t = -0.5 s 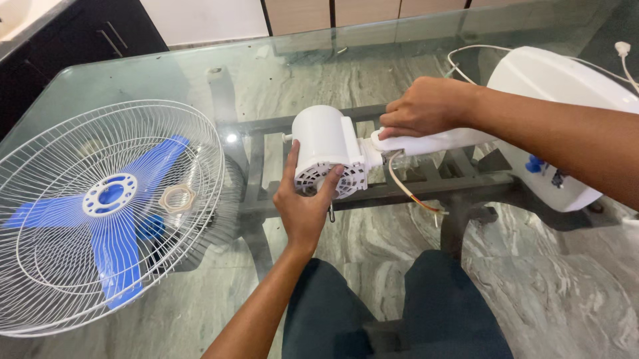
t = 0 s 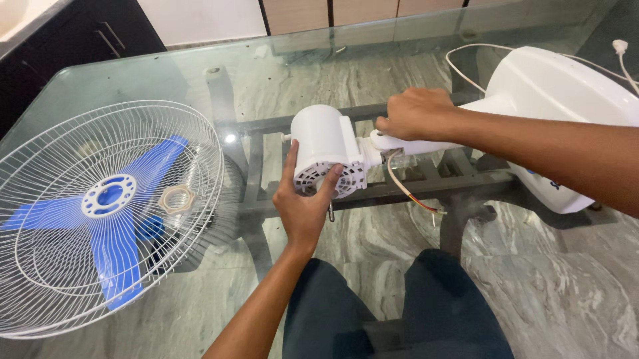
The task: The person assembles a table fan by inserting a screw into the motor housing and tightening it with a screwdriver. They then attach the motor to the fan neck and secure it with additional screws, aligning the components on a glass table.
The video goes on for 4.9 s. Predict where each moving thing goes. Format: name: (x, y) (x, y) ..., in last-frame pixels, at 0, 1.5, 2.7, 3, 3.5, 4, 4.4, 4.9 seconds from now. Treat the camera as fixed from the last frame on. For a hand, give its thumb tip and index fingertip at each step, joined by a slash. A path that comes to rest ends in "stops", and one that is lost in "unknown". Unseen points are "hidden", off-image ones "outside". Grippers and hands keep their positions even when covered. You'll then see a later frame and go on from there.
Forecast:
white table fan body (motor, neck and base): (459, 135) (460, 140) (456, 135) (453, 136) (471, 133) (445, 114) stops
green-handled screwdriver: hidden (475, 102) (452, 54) (470, 55) (492, 114) (499, 137) (491, 173) (513, 158)
left hand: (340, 169)/(296, 139) (339, 169)/(296, 141) (340, 168)/(298, 139) (340, 168)/(297, 139) (317, 166)/(297, 141) (327, 196)/(305, 142) (319, 208)/(308, 144) (347, 211)/(340, 165)
right hand: (383, 123)/(408, 128) (382, 127)/(412, 132) (405, 146)/(404, 122) (411, 154)/(394, 112) (436, 160)/(419, 127) (426, 127)/(419, 106) (425, 142)/(426, 113) (438, 141)/(435, 110)

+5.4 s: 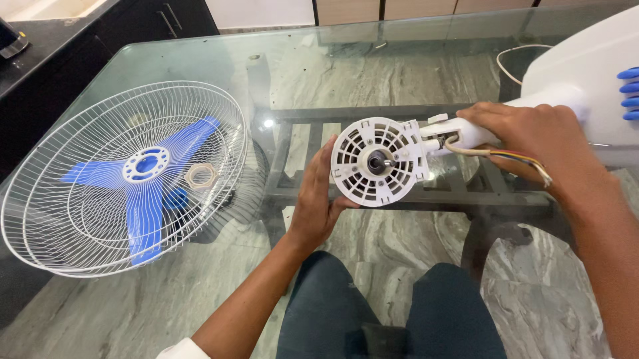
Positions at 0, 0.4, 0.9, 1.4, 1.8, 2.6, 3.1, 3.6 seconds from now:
white table fan body (motor, neck and base): (484, 128) (487, 145) (483, 139) (491, 138) (505, 132) (503, 135) (502, 132) (496, 132)
green-handled screwdriver: (596, 145) (625, 143) (596, 134) hidden hidden hidden hidden (427, 146)
left hand: (361, 203)/(327, 146) (353, 185)/(325, 136) (369, 180)/(326, 124) (371, 189)/(339, 136) (374, 194)/(345, 136) (377, 193)/(348, 140) (376, 193)/(346, 141) (350, 192)/(333, 137)
right hand: (478, 153)/(466, 109) (486, 174)/(473, 136) (468, 163)/(466, 130) (478, 123)/(496, 95) (464, 165)/(435, 150) (439, 175)/(450, 179) (432, 174)/(456, 173) (390, 170)/(399, 147)

